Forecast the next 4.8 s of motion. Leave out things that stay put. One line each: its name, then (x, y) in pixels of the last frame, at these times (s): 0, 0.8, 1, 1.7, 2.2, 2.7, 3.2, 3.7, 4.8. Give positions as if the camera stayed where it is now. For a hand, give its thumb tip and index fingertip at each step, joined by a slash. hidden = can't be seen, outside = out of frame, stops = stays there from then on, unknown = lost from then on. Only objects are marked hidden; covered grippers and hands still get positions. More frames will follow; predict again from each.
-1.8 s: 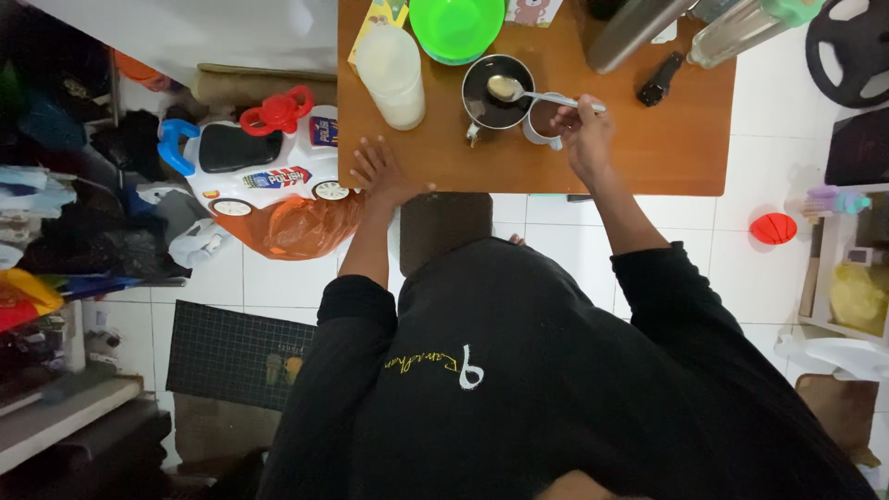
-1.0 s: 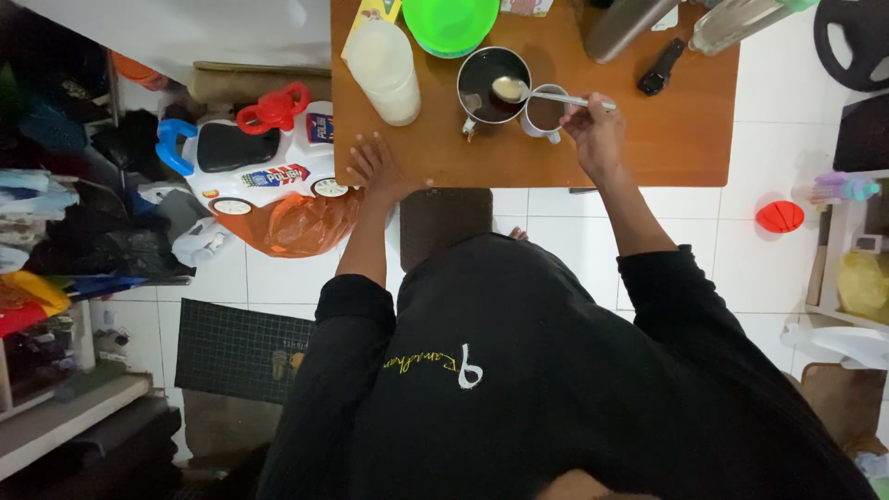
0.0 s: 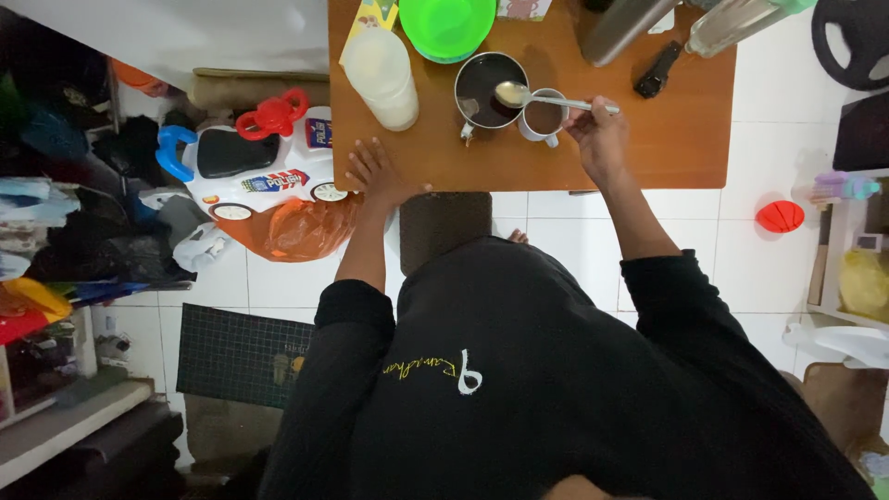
metal spoon: (551, 100) (583, 109) (590, 112) (583, 113) (607, 101) (536, 96) (531, 96) (539, 92) (573, 110)
right hand: (601, 94)/(588, 99) (633, 108)/(621, 112) (641, 111)/(628, 115) (609, 118)/(601, 117) (653, 104)/(641, 104) (579, 97)/(569, 95) (571, 96)/(562, 93) (585, 93)/(573, 92) (622, 113)/(610, 114)

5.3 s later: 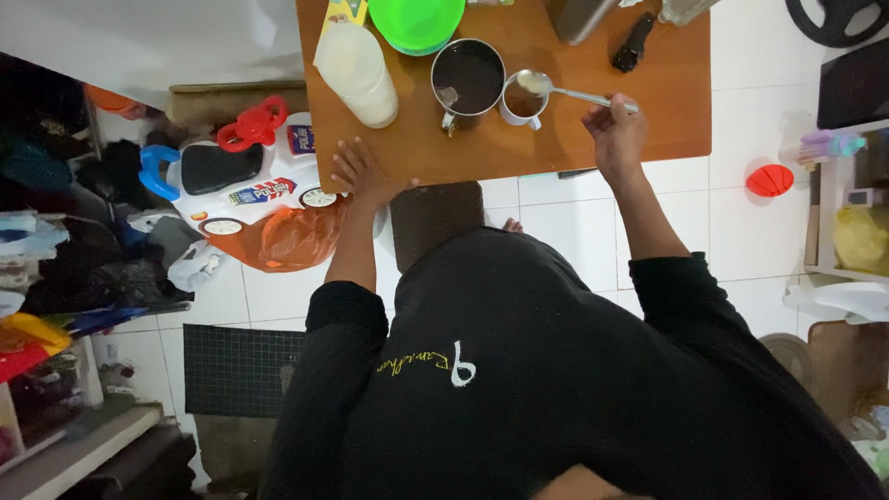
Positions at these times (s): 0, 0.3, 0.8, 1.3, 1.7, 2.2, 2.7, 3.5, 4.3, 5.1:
metal spoon: (572, 93) (572, 94) (570, 92) (521, 81) (503, 77) (516, 72) (527, 83) (531, 87) (562, 97) (567, 96)
right hand: (622, 93)/(609, 94) (615, 93)/(603, 93) (600, 99)/(591, 95) (564, 81)/(556, 79) (539, 72)/(529, 71) (564, 69)/(553, 70) (576, 78)/(565, 81) (582, 83)/(569, 85) (612, 96)/(601, 99) (592, 102)/(588, 100)

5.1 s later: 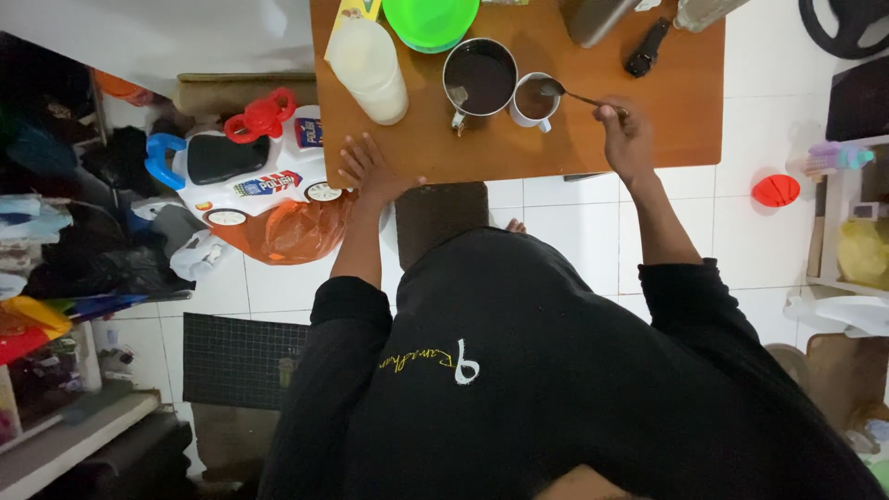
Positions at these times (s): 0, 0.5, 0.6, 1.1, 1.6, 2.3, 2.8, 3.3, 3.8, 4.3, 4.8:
metal spoon: (579, 97) (594, 79) (584, 75) (523, 76) (524, 79) (542, 79) (551, 83) (559, 84) (583, 92) (580, 95) (596, 71)
right hand: (605, 104)/(601, 102) (643, 78)/(631, 79) (637, 74)/(626, 74) (565, 72)/(558, 70) (564, 74)/(555, 73) (591, 76)/(582, 77) (600, 80)/(589, 82) (610, 83)/(599, 84) (632, 93)/(620, 94) (612, 101)/(606, 99) (643, 78)/(631, 75)

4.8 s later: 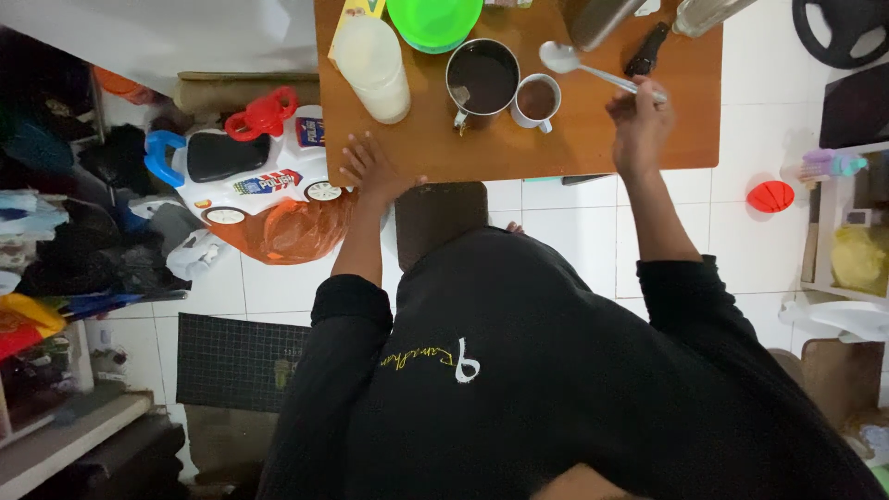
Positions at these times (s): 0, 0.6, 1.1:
metal spoon: (599, 74) (528, 78) (522, 82)
right hand: (645, 82)/(634, 78) (570, 78)/(561, 77) (561, 79)/(552, 77)

